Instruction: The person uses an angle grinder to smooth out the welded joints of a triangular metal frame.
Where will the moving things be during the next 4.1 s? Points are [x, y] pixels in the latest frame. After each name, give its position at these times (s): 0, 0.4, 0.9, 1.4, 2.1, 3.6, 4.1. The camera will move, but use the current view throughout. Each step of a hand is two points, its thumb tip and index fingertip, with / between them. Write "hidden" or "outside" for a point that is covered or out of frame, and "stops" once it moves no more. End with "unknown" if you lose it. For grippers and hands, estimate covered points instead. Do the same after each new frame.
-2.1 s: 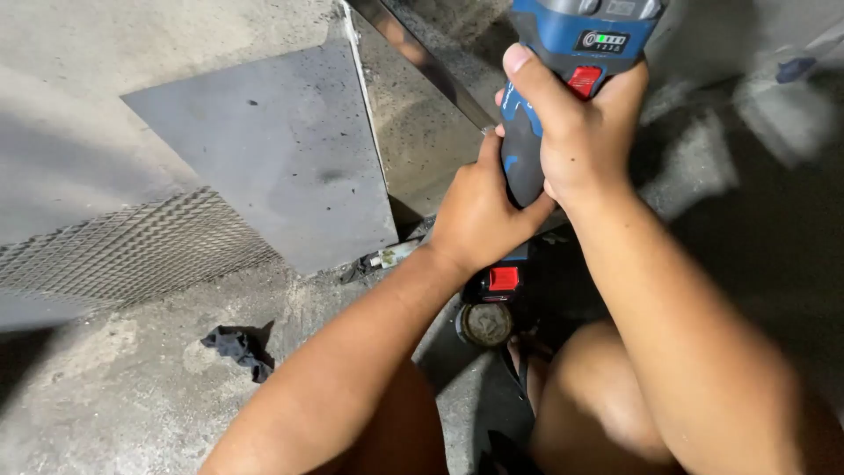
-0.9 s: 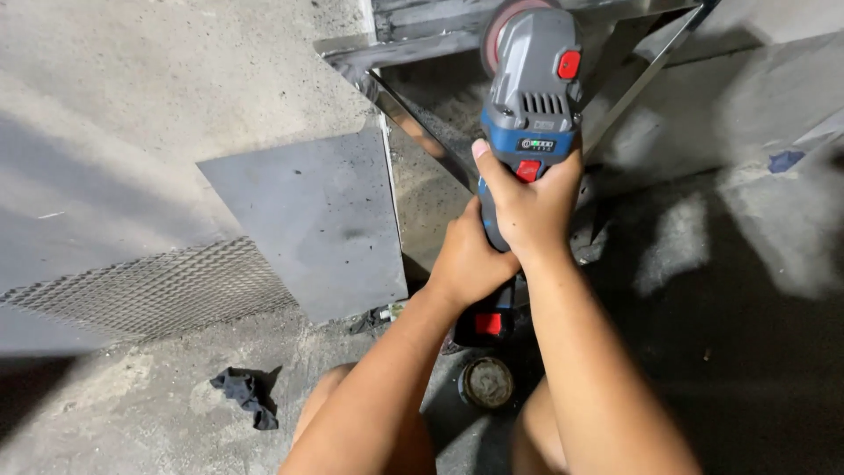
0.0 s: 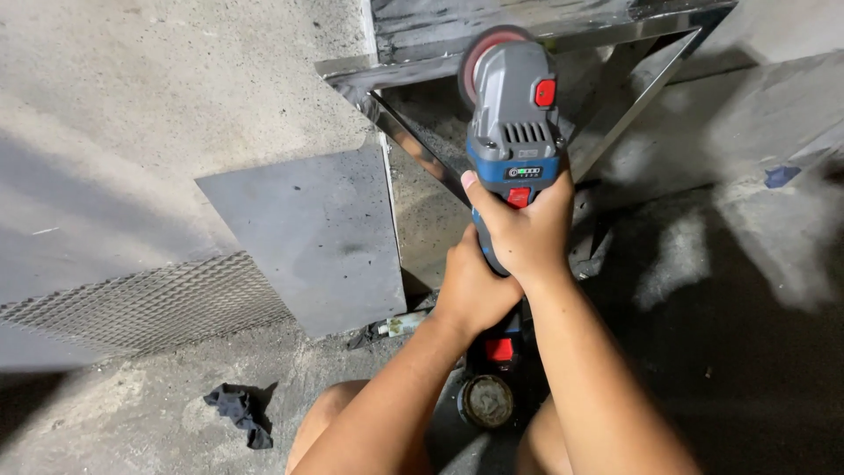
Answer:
blue and gray cordless angle grinder: [514, 195] [519, 194] [516, 201] [514, 207] [508, 210] stops
left hand: [541, 258]/[499, 235] [540, 257]/[499, 234] [540, 259]/[502, 242] [534, 268]/[499, 249] [529, 272]/[493, 253] [526, 270]/[491, 249] [528, 265]/[491, 243]
right hand: [470, 177]/[512, 148] [474, 176]/[518, 148] [472, 180]/[512, 156] [470, 189]/[512, 165] [463, 190]/[507, 168] [454, 191]/[497, 166] [455, 186]/[496, 159]

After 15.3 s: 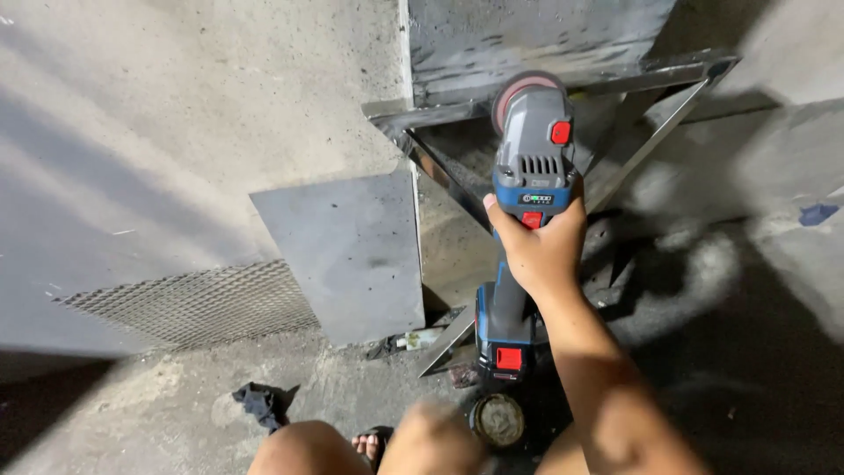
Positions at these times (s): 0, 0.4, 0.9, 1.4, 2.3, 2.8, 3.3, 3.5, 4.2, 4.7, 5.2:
blue and gray cordless angle grinder: [527, 220] [520, 230] [496, 232] [484, 244] [495, 228] [488, 225] [480, 227] [482, 226] [506, 225] [499, 225] [486, 236]
left hand: [499, 436]/[482, 392] [525, 329]/[489, 272] [514, 293]/[481, 267] [505, 294]/[476, 281] [513, 293]/[475, 263] [507, 289]/[472, 261] [503, 287]/[466, 263] [500, 288]/[465, 260] [505, 292]/[468, 257] [506, 289]/[465, 257] [502, 295]/[467, 269]
right hand: [495, 201]/[533, 174] [479, 217]/[515, 191] [454, 215]/[497, 188] [447, 225]/[490, 199] [453, 210]/[494, 182] [445, 209]/[487, 177] [439, 210]/[477, 177] [446, 207]/[486, 178] [463, 202]/[508, 179] [453, 205]/[497, 179] [451, 217]/[490, 190]

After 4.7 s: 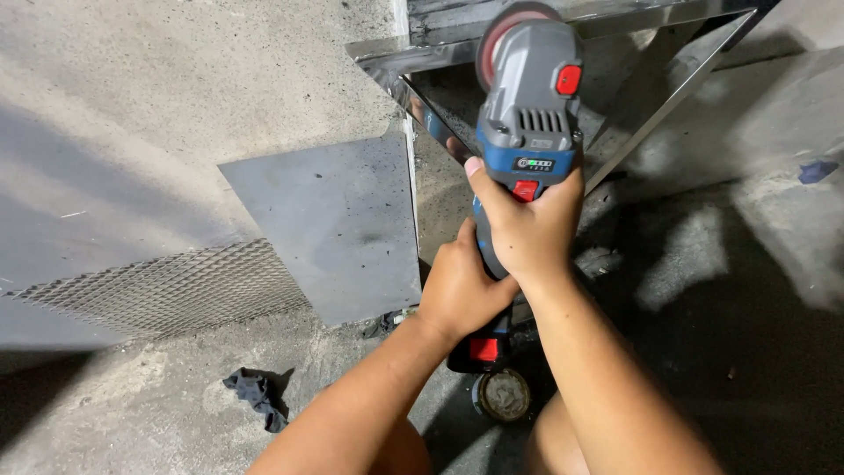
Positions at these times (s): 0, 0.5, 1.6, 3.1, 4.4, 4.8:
blue and gray cordless angle grinder: [521, 190] [506, 203] [483, 212] [466, 222] [452, 227] [462, 228]
left hand: [528, 261]/[476, 226] [524, 268]/[480, 239] [521, 271]/[479, 249] [517, 274]/[482, 255] [515, 285]/[483, 256] [518, 289]/[485, 258]
right hand: [471, 168]/[522, 135] [469, 182]/[515, 148] [436, 196]/[485, 152] [413, 213]/[458, 162] [399, 222]/[437, 157] [416, 221]/[458, 164]

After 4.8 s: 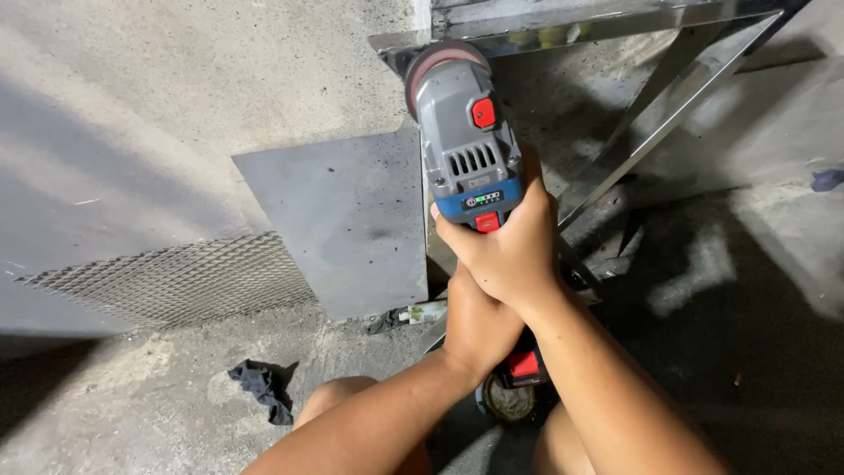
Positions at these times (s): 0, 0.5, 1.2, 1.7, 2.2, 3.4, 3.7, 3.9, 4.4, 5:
blue and gray cordless angle grinder: [485, 222] [464, 205] [473, 201] [514, 197] [502, 204] [582, 181] [569, 190] [590, 176] [609, 180] [608, 179]
left hand: [538, 284]/[505, 253] [527, 276]/[496, 243] [522, 269]/[497, 231] [523, 277]/[494, 243] [530, 270]/[491, 249] [551, 262]/[511, 218] [553, 261]/[507, 224] [567, 252]/[523, 214] [587, 257]/[538, 219] [576, 258]/[530, 214]
right hand: [440, 212]/[486, 157] [413, 198]/[456, 121] [425, 192]/[465, 128] [468, 177]/[517, 133] [452, 182]/[506, 139] [548, 142]/[588, 138] [522, 162]/[577, 141] [553, 144]/[601, 130] [564, 155]/[617, 138] [574, 150]/[612, 142]

